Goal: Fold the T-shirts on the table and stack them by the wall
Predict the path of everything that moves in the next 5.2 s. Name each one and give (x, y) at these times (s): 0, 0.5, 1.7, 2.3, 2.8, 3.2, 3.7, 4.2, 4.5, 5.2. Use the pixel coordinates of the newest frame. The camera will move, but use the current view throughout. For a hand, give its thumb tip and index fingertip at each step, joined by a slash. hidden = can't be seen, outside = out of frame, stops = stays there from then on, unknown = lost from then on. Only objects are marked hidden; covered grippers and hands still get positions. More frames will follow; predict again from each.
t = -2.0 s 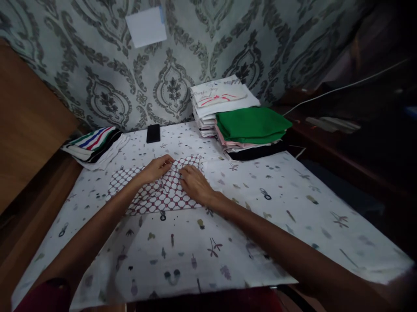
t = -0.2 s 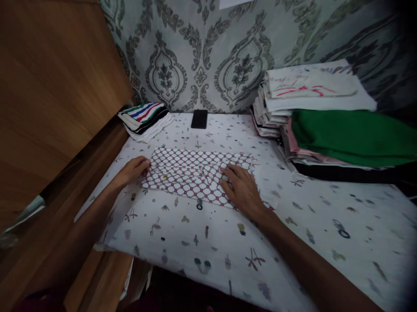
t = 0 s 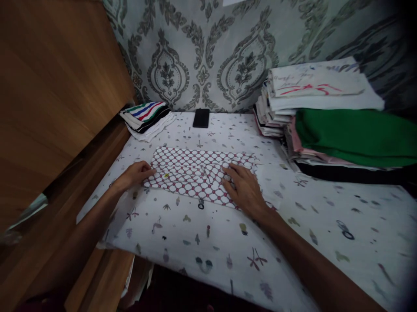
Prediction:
white T-shirt with maroon lattice pattern: (199, 175) (200, 175) (199, 176) (200, 176) (201, 177) (203, 177) (213, 177) (200, 173) stops
left hand: (156, 171)/(150, 173) (154, 168)/(149, 169) (150, 171)/(148, 167) (175, 196)/(173, 172) (157, 173)/(157, 170) (156, 172)/(150, 171) (178, 171)/(176, 164) (237, 161)/(231, 160) (235, 158)/(230, 161) (237, 178)/(248, 166)
right hand: (223, 179)/(220, 169) (245, 178)/(239, 169) (246, 180)/(241, 172) (238, 184)/(236, 172) (256, 172)/(246, 168) (281, 165)/(260, 166) (289, 185)/(277, 185) (267, 208)/(262, 206) (267, 207)/(261, 208) (230, 180)/(230, 164)

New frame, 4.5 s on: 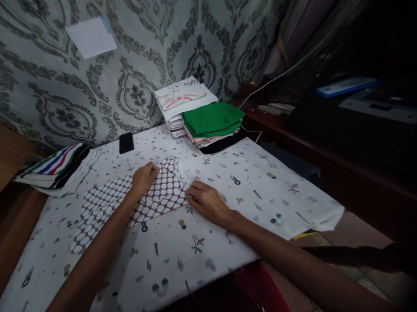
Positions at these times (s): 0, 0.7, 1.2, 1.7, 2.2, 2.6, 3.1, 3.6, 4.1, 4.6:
white T-shirt with maroon lattice pattern: (127, 196) (129, 198) (131, 197) (140, 197) (136, 200) (134, 200) (134, 201) (127, 202) (130, 202) (132, 200)
left hand: (157, 168)/(155, 172) (165, 183)/(169, 169) (164, 184)/(163, 169) (109, 193)/(108, 182) (118, 212)/(120, 196) (129, 203)/(132, 191) (128, 212)/(130, 196) (84, 228)/(88, 219) (84, 224)/(79, 223) (83, 224)/(80, 223)
right hand: (186, 196)/(185, 198) (152, 191)/(149, 177) (157, 172)/(161, 165) (157, 177)/(163, 165) (155, 180)/(156, 169) (144, 186)/(139, 188) (134, 193)/(131, 186) (146, 181)/(143, 174) (187, 190)/(188, 189) (190, 190)/(190, 189)

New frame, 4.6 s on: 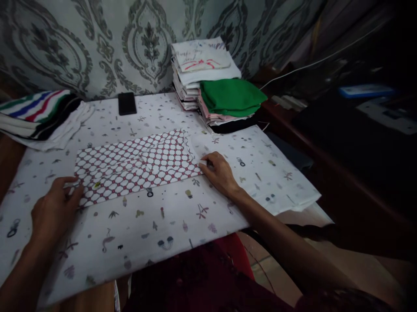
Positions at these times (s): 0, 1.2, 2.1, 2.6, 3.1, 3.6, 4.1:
white T-shirt with maroon lattice pattern: (140, 166) (141, 165) (155, 157) (158, 158) (157, 158) (165, 157) (163, 159)
left hand: (83, 182)/(78, 181) (84, 156)/(81, 153) (139, 142)/(134, 144) (134, 142)/(134, 142) (133, 138)/(132, 140) (132, 151)/(136, 148) (136, 155)/(139, 154)
right hand: (202, 164)/(201, 163) (73, 202)/(74, 201) (137, 183)/(138, 178) (140, 182)/(140, 178) (140, 184)/(135, 175) (145, 159)/(145, 155) (145, 154)/(145, 157)

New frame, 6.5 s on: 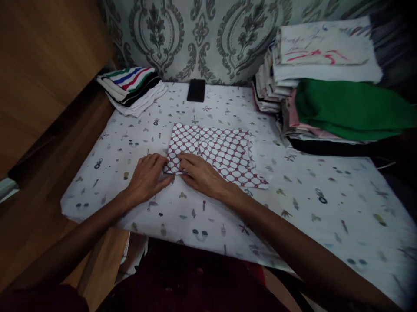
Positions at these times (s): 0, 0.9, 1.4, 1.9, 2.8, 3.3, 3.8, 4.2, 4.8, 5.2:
white T-shirt with maroon lattice pattern: (211, 154) (213, 154) (214, 154) (222, 153) (251, 158) (247, 152) (247, 156) (249, 152) (258, 152) (260, 154)
left hand: (172, 175)/(169, 166) (159, 177)/(160, 169) (167, 171)/(165, 165) (177, 147)/(169, 146) (278, 137)/(260, 138) (253, 147)/(248, 136) (257, 156)/(254, 141) (261, 169)/(258, 150) (254, 185)/(257, 187) (250, 182)/(251, 183)
right hand: (180, 174)/(177, 173) (183, 170)/(182, 174) (183, 171)/(182, 175) (191, 147)/(189, 136) (268, 132)/(246, 125) (278, 125)/(255, 119) (256, 140)/(262, 122) (260, 144)/(264, 123) (280, 187)/(274, 181) (283, 182)/(276, 184)

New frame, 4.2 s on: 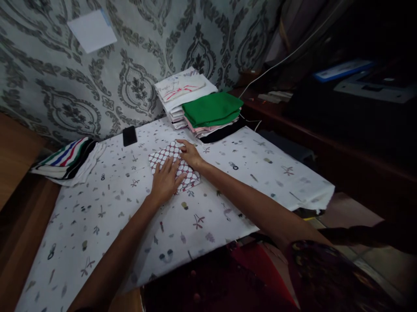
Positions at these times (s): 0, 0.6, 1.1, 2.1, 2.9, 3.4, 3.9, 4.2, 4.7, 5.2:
white T-shirt with maroon lattice pattern: (176, 166) (171, 166) (173, 166) (173, 166) (174, 169) (170, 167) (172, 173) (172, 175) (174, 176) (211, 103)
left hand: (185, 173)/(180, 161) (181, 188)/(186, 188) (177, 188)/(181, 188) (174, 142)/(175, 141) (175, 160)/(177, 154) (159, 149)/(158, 143) (193, 210)/(195, 192) (158, 187)/(149, 179) (158, 178)/(155, 176) (191, 104)/(183, 98)
right hand: (180, 156)/(175, 142) (196, 180)/(192, 178) (196, 177)/(194, 180) (163, 188)/(160, 172) (163, 187)/(160, 175) (163, 189)/(159, 176) (172, 155)/(170, 148) (170, 156)/(166, 153) (185, 155)/(181, 150) (236, 90)/(232, 84)

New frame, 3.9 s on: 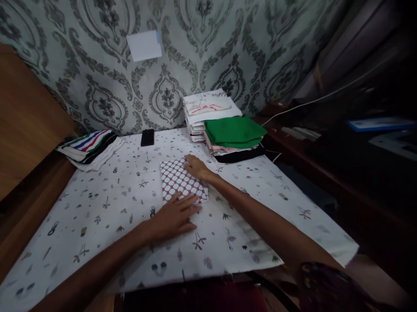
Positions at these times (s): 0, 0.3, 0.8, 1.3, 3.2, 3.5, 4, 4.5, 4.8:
white T-shirt with maroon lattice pattern: (182, 182) (181, 183) (184, 185) (237, 124) (233, 125) stops
multicolor striped T-shirt: (87, 141) (87, 141) (87, 141) (87, 141) (70, 120) (96, 141) (96, 177) (89, 183) (143, 198)
left hand: (196, 225)/(201, 207) (166, 192)/(159, 181) (170, 183)/(166, 180) (218, 122)/(211, 114) (56, 104)/(59, 103) (87, 113)/(90, 115) (94, 124)/(90, 125) (63, 104)/(61, 93) (129, 150)/(134, 140)
right hand: (185, 163)/(185, 156) (183, 164)/(179, 160) (198, 167)/(196, 161) (264, 118)/(261, 111) (173, 167)/(171, 163) (129, 173)/(139, 146) (139, 157)/(146, 157) (112, 146)/(126, 145) (193, 177)/(196, 174)

